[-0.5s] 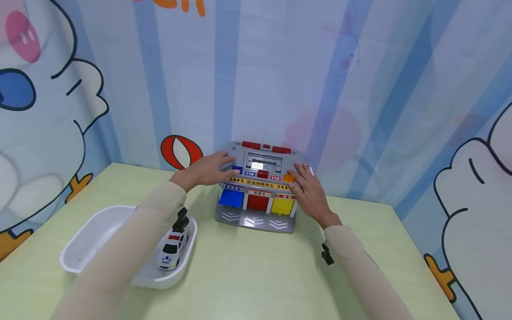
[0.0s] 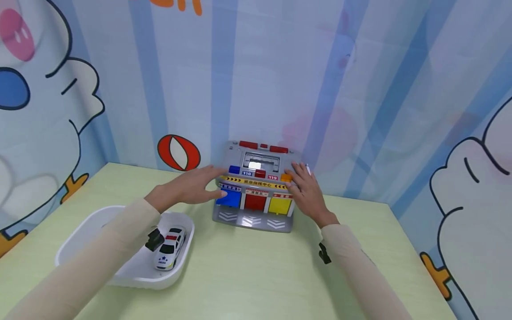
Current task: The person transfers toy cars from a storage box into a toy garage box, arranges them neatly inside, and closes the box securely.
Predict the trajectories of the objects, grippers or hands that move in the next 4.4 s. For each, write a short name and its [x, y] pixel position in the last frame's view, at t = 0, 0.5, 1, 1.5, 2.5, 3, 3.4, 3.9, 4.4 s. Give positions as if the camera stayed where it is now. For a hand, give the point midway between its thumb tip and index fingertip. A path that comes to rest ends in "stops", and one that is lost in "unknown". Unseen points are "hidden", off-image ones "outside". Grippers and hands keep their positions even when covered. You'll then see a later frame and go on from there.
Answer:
white toy police car: [170, 249] [170, 249] [170, 249] [171, 249] [169, 253] [168, 252] [168, 243] [186, 226] [206, 230]
left hand: [229, 182] [216, 203] [195, 232] [187, 254] [185, 257] [184, 260] [182, 251] [198, 236] [216, 240]

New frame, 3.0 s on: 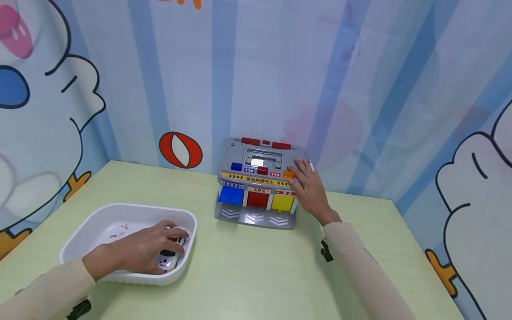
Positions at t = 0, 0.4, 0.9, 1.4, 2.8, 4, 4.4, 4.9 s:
white toy police car: [170, 251] [170, 242] [187, 225] [207, 228] [233, 249] [226, 242] [229, 234] [230, 230]
left hand: [187, 258] [184, 249] [200, 234] [218, 238] [242, 253] [234, 247] [238, 240] [238, 235]

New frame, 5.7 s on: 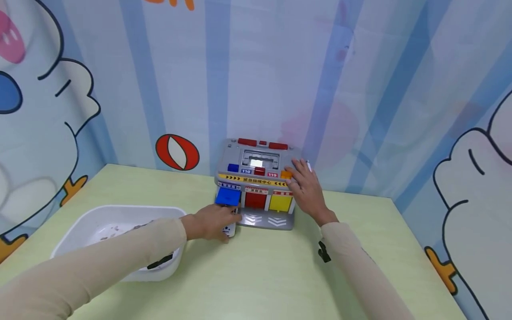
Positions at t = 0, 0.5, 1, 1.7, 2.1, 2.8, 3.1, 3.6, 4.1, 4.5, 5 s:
white toy police car: [230, 225] [232, 222] [234, 217] [231, 210] [232, 209] [230, 209] [230, 209] hidden hidden hidden hidden
left hand: [238, 226] [236, 221] [234, 218] [235, 218] [234, 216] [229, 220] [227, 222] [234, 226] unknown

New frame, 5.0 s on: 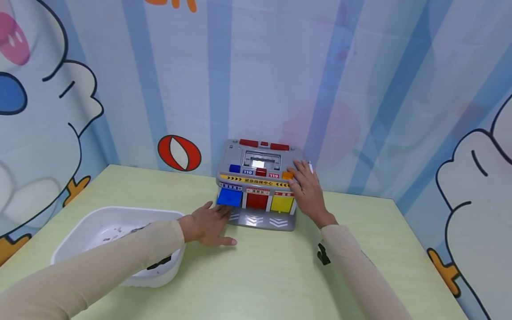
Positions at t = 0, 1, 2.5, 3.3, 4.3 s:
left hand: [236, 222] [240, 221] [242, 230] [242, 225] [243, 223]

